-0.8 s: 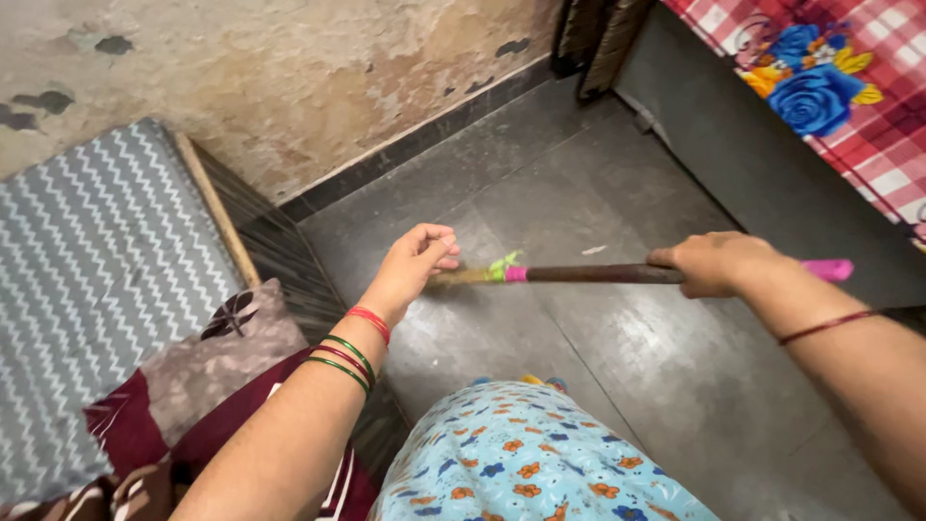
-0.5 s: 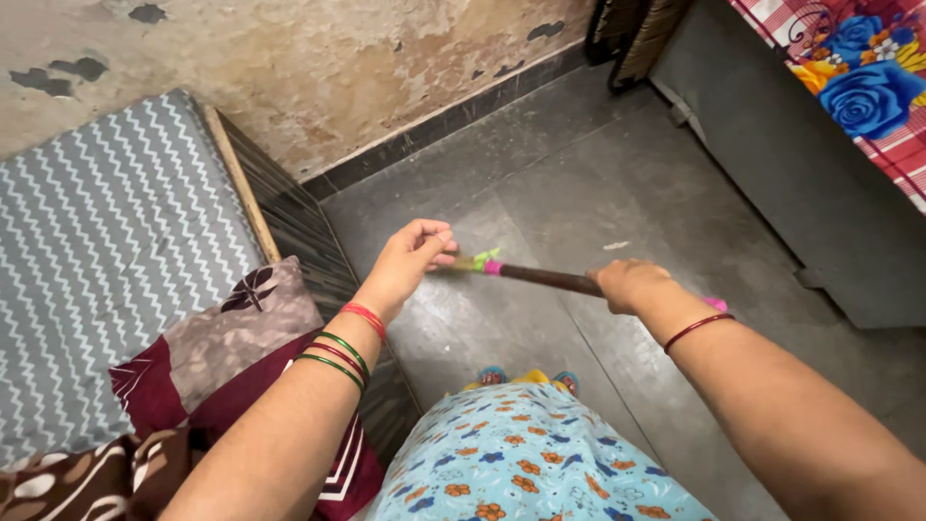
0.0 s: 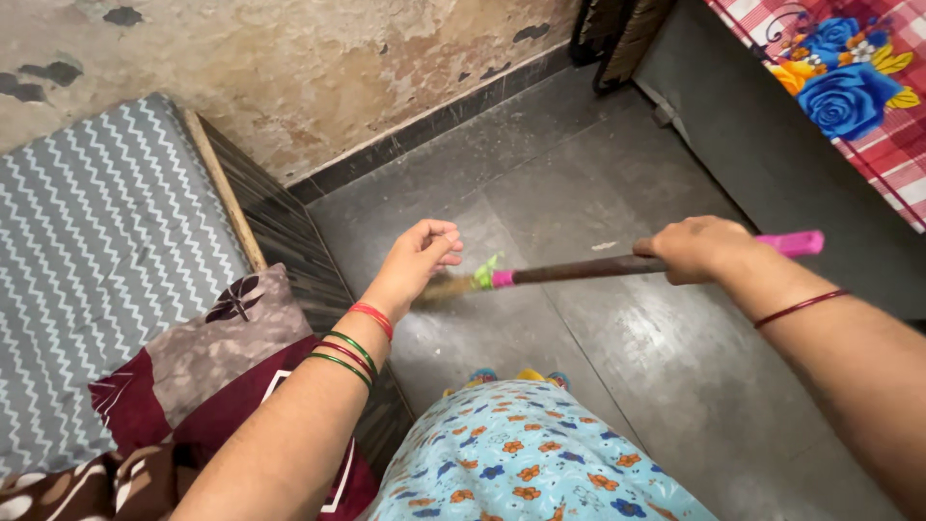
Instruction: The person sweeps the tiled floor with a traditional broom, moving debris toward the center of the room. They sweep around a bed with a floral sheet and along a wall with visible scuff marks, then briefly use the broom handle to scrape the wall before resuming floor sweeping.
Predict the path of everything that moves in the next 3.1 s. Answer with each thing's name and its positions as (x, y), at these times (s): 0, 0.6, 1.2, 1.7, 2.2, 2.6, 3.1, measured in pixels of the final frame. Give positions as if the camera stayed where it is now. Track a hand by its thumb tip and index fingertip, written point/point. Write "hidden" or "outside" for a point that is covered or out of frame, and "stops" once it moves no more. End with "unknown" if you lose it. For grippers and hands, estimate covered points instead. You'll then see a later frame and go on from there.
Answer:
grass broom with dark handle and pink ends: (600, 268) (518, 289) (547, 300) (601, 260) (553, 301) (620, 297) (608, 285)
left hand: (451, 236)/(456, 232) (422, 261)/(427, 255) (447, 250)/(452, 247) (444, 247)/(448, 243) (448, 255)/(453, 251) (476, 270)/(478, 264) (503, 305)/(501, 295)
right hand: (681, 271)/(638, 256) (561, 288)/(542, 284) (597, 281)/(578, 282) (670, 263)/(621, 246) (594, 297)/(564, 293) (694, 272)/(645, 274) (671, 293)/(647, 284)

